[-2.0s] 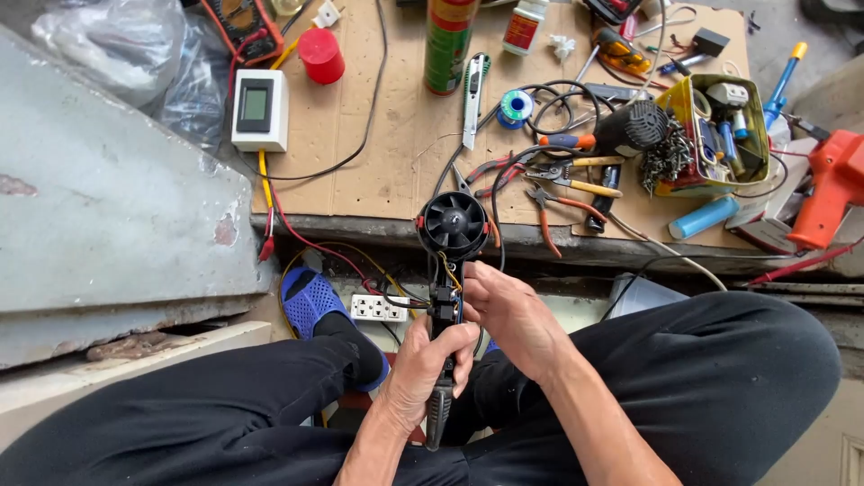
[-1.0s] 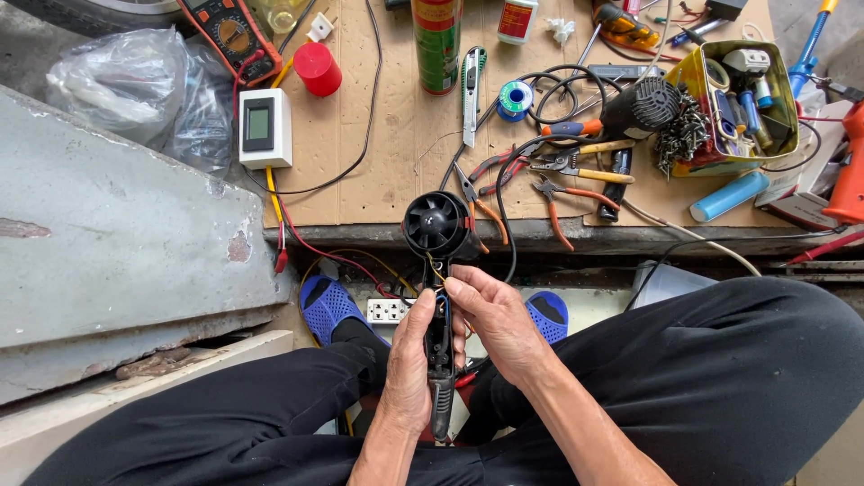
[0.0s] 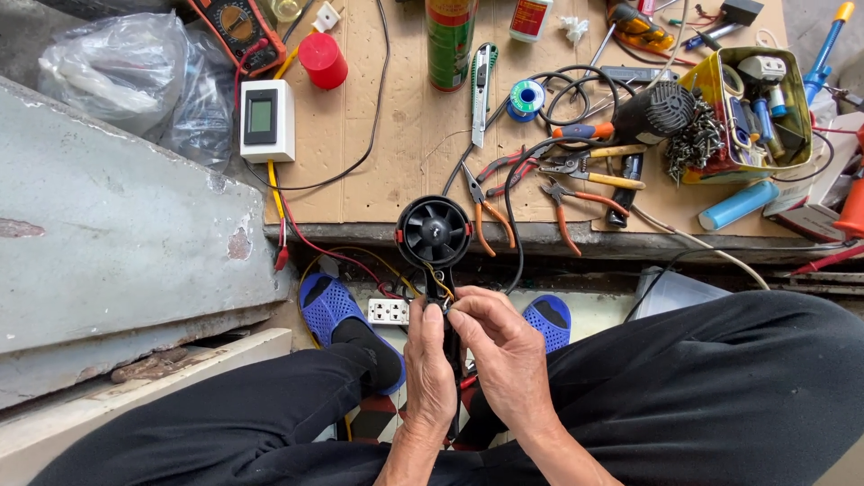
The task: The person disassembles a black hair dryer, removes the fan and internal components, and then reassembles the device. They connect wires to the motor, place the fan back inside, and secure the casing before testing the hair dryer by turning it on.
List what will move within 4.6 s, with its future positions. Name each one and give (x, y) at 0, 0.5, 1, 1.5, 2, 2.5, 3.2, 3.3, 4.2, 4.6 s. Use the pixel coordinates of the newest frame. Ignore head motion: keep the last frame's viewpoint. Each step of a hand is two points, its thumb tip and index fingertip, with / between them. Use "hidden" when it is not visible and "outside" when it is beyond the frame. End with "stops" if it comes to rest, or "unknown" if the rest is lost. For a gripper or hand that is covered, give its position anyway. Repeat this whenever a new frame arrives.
black hair dryer body: (436, 252) (441, 250) (442, 248) (448, 257) (455, 256) (460, 246) (487, 257) (485, 258) (433, 208) (381, 175)
left hand: (430, 310)/(450, 296) (451, 325)/(444, 299) (453, 319)/(445, 294) (451, 320)/(455, 305) (456, 321)/(457, 294) (477, 324)/(460, 310) (490, 331)/(469, 317) (489, 335)/(471, 316) (446, 270)/(442, 272) (387, 222)/(410, 239)
right hand: (455, 317)/(449, 318) (471, 322)/(468, 303) (471, 331)/(465, 298) (493, 296)/(482, 285) (462, 308)/(444, 277) (478, 303)/(460, 293) (523, 250)/(533, 225) (515, 251)/(530, 229) (533, 237)/(546, 200) (505, 265)/(504, 243)

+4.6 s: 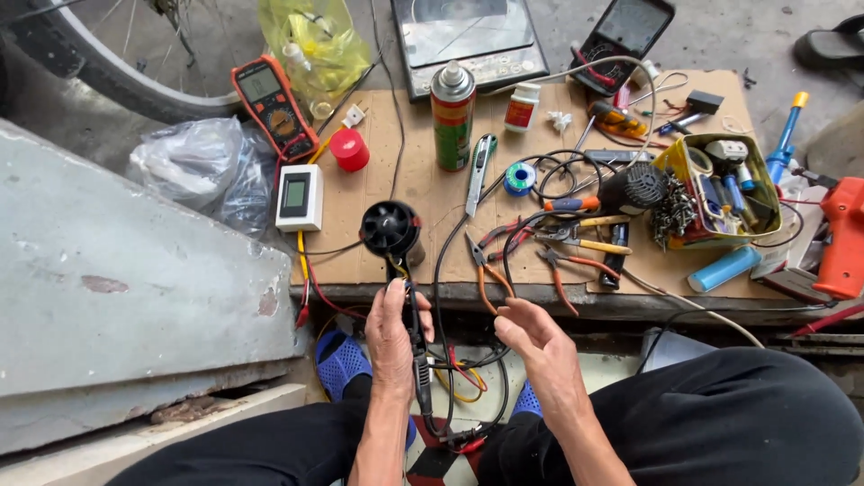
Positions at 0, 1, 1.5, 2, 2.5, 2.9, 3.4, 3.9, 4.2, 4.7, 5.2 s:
black hair dryer body: (393, 247) (414, 256) (412, 258) (422, 257) stops
left hand: (397, 287)/(417, 302) (425, 299)/(434, 309) (424, 297)/(434, 307) (436, 300)/(441, 305) stops
right hand: (499, 326)/(500, 305) (423, 254)/(425, 226) (419, 252)/(430, 255) (444, 235)/(439, 221) (453, 227)/(451, 242) (440, 249)/(435, 225) (432, 247)/(451, 230) (449, 239)/(453, 239) (453, 246)/(456, 248) (449, 239)/(441, 224) (454, 241)/(454, 240)

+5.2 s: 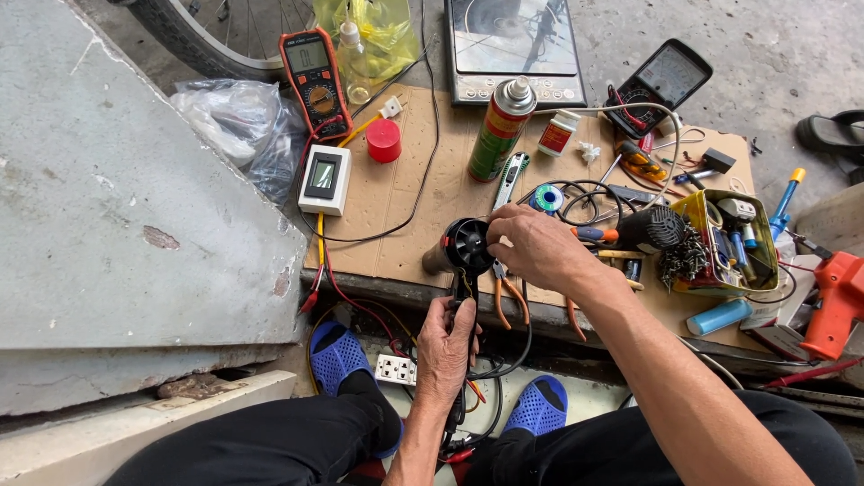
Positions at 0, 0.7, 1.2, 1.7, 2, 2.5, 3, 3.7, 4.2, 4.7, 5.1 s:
black hair dryer body: (460, 257) (464, 257) (466, 256) (463, 256) (462, 256) (459, 255) (449, 252) (451, 269) (445, 296) (435, 289) (431, 286)
left hand: (471, 303)/(469, 305) (473, 304)/(471, 305) (475, 304)/(471, 304) (470, 302)/(469, 305) (471, 302)/(470, 304) (465, 301)/(465, 304) (460, 299)/(463, 303) (447, 310)/(467, 341) (460, 332)/(468, 328) (458, 334)/(460, 328) (445, 335)/(465, 327)
right hand: (492, 247)/(489, 246) (494, 253)/(491, 255) (499, 255)/(496, 260) (489, 255)/(491, 259) (489, 254)/(490, 259) (483, 253)/(483, 256) (453, 260)/(467, 215) (536, 315)/(539, 285) (514, 385)/(499, 356) (460, 398)/(459, 361) (461, 383)/(456, 347)

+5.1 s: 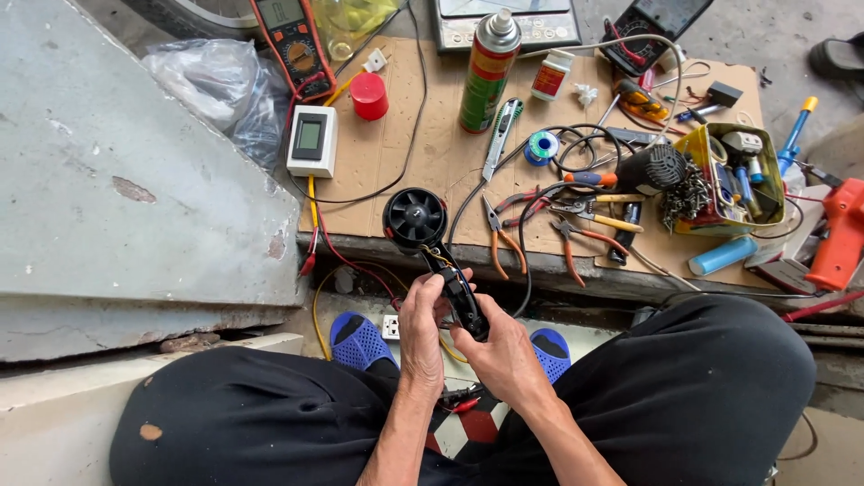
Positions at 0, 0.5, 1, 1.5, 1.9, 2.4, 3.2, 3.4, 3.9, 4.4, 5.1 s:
black hair dryer body: (421, 235) (418, 236) (388, 229) (381, 228) (411, 225) (417, 219) (441, 208) (443, 206) (427, 209) stops
black hair dryer rear cover with grille: (651, 169) (651, 169) (651, 169) (651, 169) (651, 169) (638, 168) (627, 153) (512, 184) (466, 188) stops
left hand: (437, 281)/(458, 274) (442, 278)/(454, 278) (415, 265)/(420, 267) (401, 271)/(412, 280) (427, 272)/(425, 281) (431, 265)/(435, 274) (461, 254)/(460, 252) (468, 253)/(463, 248) (439, 254)/(465, 263) stops
right hand: (457, 328)/(451, 295) (452, 332)/(448, 300) (455, 315)/(461, 280) (529, 279)/(520, 278) (590, 231)/(583, 225) (636, 191)/(649, 136) (629, 194)/(637, 114) (516, 222)/(510, 154) (470, 220)/(463, 160) stops

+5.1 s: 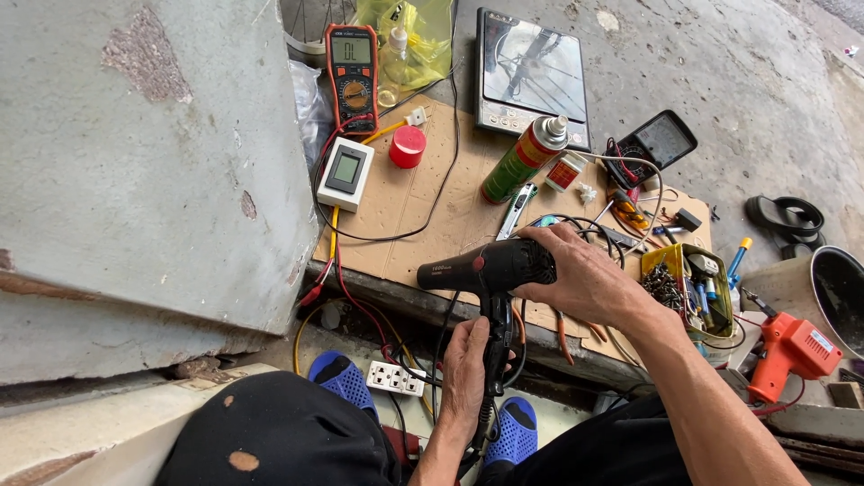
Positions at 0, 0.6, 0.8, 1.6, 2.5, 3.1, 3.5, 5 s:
black hair dryer body: (467, 274) (473, 275) (472, 276) (465, 269) (454, 263) (463, 263) (489, 276) (474, 295)
black hair dryer rear cover with grille: (520, 263) (524, 263) (523, 264) (499, 252) (471, 243) (536, 261) (566, 281) (546, 293)
left hand: (481, 320)/(494, 323) (473, 317)/(517, 336) (473, 318)/(519, 346) (521, 354)/(522, 344) (514, 332)/(511, 329) (501, 341)/(481, 332) (529, 333)/(509, 302) (474, 291)/(465, 275)
right hand: (515, 293)/(516, 236) (513, 283)/(517, 235) (513, 281)/(519, 234) (483, 270)/(498, 213) (438, 168)/(452, 147) (550, 257)/(540, 240) (573, 277)/(558, 263) (551, 288)/(535, 276)

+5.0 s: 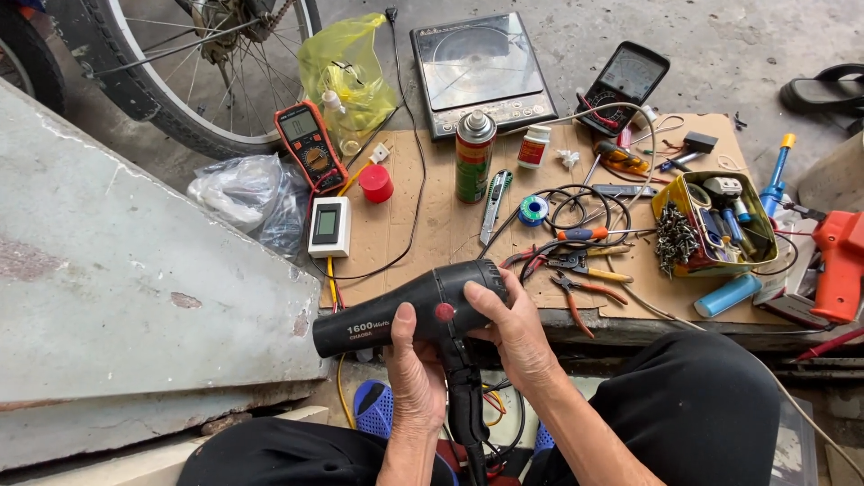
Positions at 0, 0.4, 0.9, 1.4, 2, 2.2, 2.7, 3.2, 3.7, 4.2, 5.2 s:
black hair dryer body: (412, 312) (408, 316) (409, 320) (412, 320) (412, 317) (412, 318) (415, 319) (411, 322) (407, 317) (380, 323) (371, 332)
black hair dryer rear cover with grille: (473, 292) (464, 295) (465, 299) (469, 307) (470, 305) (469, 306) (468, 307) (465, 308) (460, 302) (426, 287) (410, 292)
left hand: (404, 310)/(411, 294) (397, 313)/(405, 298) (398, 311)/(420, 294) (402, 308)/(419, 297) (400, 303)/(423, 295) (400, 302)/(424, 296) (412, 297)/(419, 296) (413, 302)/(421, 294) (398, 299)/(417, 296) (360, 315)/(388, 296) (347, 319)/(373, 310)
right hand: (471, 286)/(474, 275) (460, 294)/(468, 276) (462, 299)/(477, 273) (465, 301)/(462, 292) (462, 305)/(462, 293) (462, 305)/(460, 296) (461, 299)/(464, 294) (457, 304)/(460, 290) (463, 299)/(452, 291) (442, 417)/(434, 375) (459, 403)/(438, 404)

